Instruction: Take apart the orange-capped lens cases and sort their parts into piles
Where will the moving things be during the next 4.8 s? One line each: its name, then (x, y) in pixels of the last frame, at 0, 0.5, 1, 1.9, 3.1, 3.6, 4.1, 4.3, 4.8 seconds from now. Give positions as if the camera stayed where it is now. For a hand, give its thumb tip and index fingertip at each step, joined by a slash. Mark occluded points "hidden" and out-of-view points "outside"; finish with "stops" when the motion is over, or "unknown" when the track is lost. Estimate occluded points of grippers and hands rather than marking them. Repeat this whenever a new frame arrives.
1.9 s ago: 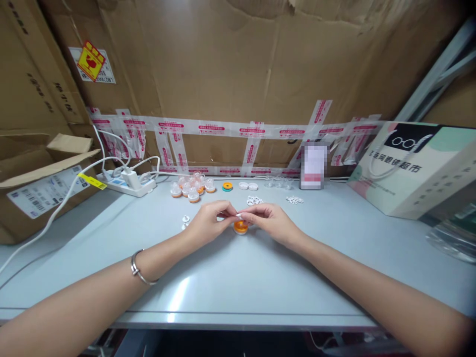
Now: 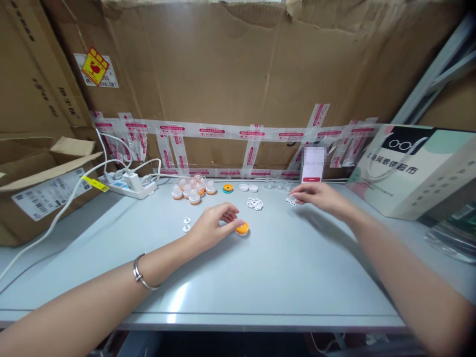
orange cap: (242, 228) (241, 228) (241, 227) (242, 223) (252, 186) stops
white plastic insert: (292, 195) (304, 205) hidden hidden hidden hidden hidden hidden hidden
left hand: (243, 222)/(240, 216) (240, 219)/(239, 222) (245, 235)/(237, 221) (242, 237)/(243, 229) (238, 236)/(244, 227) (239, 237)/(244, 228) (238, 230)/(242, 232) (241, 232)/(239, 234) (239, 234)/(235, 237)
right hand: (289, 197)/(289, 198) (301, 206)/(306, 204) (316, 168)/(317, 184) (243, 232)/(242, 225) (251, 184)/(256, 179) (243, 238)/(241, 224) (242, 237)/(239, 228) (240, 238)/(244, 229) (240, 236)/(245, 232)

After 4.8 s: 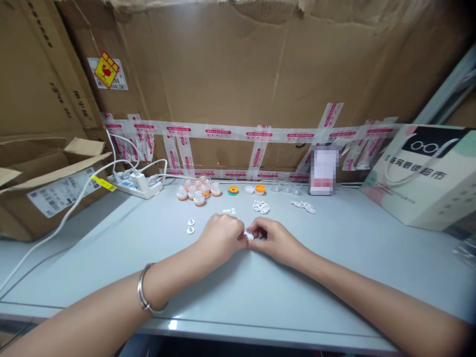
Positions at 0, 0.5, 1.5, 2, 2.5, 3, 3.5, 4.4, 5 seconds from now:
left hand: (244, 239)/(240, 242) (217, 211)/(220, 213) (250, 238)/(249, 238) (246, 237)/(245, 240) (239, 218)/(240, 222) (229, 214)/(222, 217) (246, 233)/(242, 233) (248, 232)/(240, 235) (163, 205)/(158, 205)

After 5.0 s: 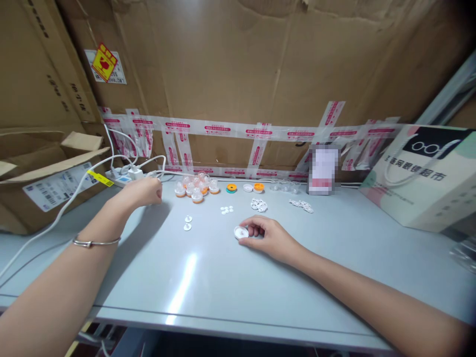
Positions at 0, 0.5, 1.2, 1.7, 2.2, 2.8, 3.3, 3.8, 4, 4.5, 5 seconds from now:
white round case base: (241, 232) (241, 233) (267, 193) (271, 192) (239, 185) (230, 189) (229, 194) stops
pile of small white pads: (227, 209) (227, 209) (227, 209) (227, 209) (227, 209) (227, 209) (227, 209) (224, 210) (226, 213) (230, 223) (230, 223)
left hand: (160, 201)/(156, 202) (171, 191)/(165, 195) (238, 234)/(243, 239) (198, 230)/(200, 239) (184, 229)/(188, 236) (181, 227)/(186, 235) (181, 228)/(187, 234) (181, 226)/(183, 232) stops
right hand: (241, 241)/(240, 231) (241, 242)/(240, 230) (265, 196)/(267, 189) (269, 196)/(270, 188) (239, 188)/(238, 184) (229, 188)/(230, 181) (229, 193)/(229, 181) (225, 210)/(217, 204) (223, 222)/(215, 213) (238, 214)/(230, 205) (260, 213)/(252, 206)

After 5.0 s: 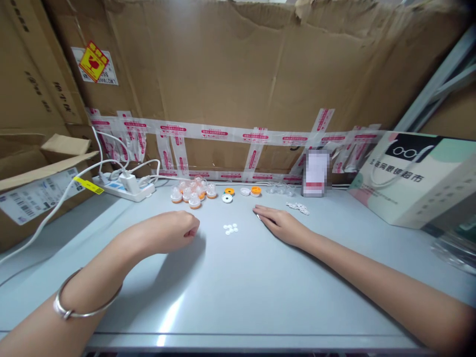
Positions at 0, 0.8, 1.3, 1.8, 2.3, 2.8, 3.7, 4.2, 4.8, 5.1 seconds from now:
orange and white lens case: (195, 201) (195, 201) (195, 201) (195, 201) (196, 201) (200, 195) (256, 252) (251, 245) stops
pile of white perforated discs: (260, 215) (281, 234) (281, 234) (281, 224) (280, 214) (284, 218) stops
right hand: (261, 218)/(252, 210) (293, 210)/(286, 204) (324, 216)/(314, 205) (269, 224)/(261, 214) (278, 205)/(271, 197) (294, 198)/(282, 192) (260, 278)/(262, 251) (249, 265)/(257, 249) (250, 269)/(257, 251) (252, 267)/(257, 253)

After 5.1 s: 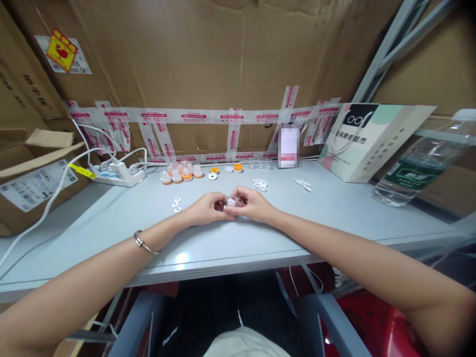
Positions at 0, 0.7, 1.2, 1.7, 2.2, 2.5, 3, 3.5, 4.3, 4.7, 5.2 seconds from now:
clear dome cover: (231, 201) (230, 204) (230, 202) (229, 202) (229, 200) (236, 188) (273, 168) (267, 167) (260, 164) stops
white plastic insert: hidden hidden hidden hidden hidden (229, 200) (229, 205) (229, 203) (228, 202) (230, 183) (236, 178)
left hand: (236, 219)/(229, 212) (234, 222)/(229, 214) (235, 221)/(228, 215) (234, 223)/(227, 218) (231, 219)/(225, 217) (235, 221)/(230, 216) (234, 221)/(234, 214) (234, 221)/(233, 213) (235, 219)/(228, 212) (234, 217)/(232, 207) (220, 191)/(221, 183)
right hand: (226, 211)/(232, 204) (230, 212)/(226, 206) (226, 209)/(225, 205) (225, 210)/(225, 197) (226, 211)/(225, 198) (229, 196)/(230, 190) (269, 171)/(274, 166) (265, 169)/(270, 160) (228, 207)/(229, 209) (228, 191)/(231, 196) (232, 182)/(233, 183)

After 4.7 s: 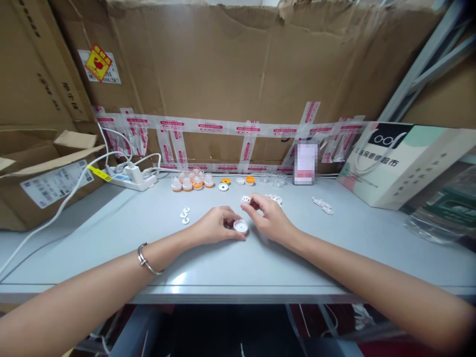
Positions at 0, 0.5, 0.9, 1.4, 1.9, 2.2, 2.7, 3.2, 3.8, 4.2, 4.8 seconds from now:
white plastic insert: (245, 200) (252, 195) (242, 191) (242, 194) (242, 200) (244, 200) (238, 197) (230, 191) (233, 196) (241, 203) (241, 202)
white perforated disc: hidden hidden hidden hidden hidden hidden (242, 203) (252, 194) (272, 197) hidden hidden
left hand: (247, 240)/(246, 227) (235, 208)/(235, 199) (243, 200)/(245, 194) (235, 197)/(244, 190) (238, 205)/(246, 198) (238, 205)/(247, 197) (239, 204)/(243, 197) (236, 200)/(236, 195) (236, 200)/(238, 189) (242, 204)/(239, 205) (238, 205)/(236, 205)
right hand: (244, 209)/(245, 215) (247, 199)/(248, 199) (237, 196)/(240, 201) (247, 192)/(240, 194) (246, 196)/(244, 202) (248, 193)/(245, 201) (240, 198)/(242, 204) (253, 192)/(256, 194) (272, 196)/(275, 196) (246, 198)/(241, 201) (243, 198)/(239, 200)

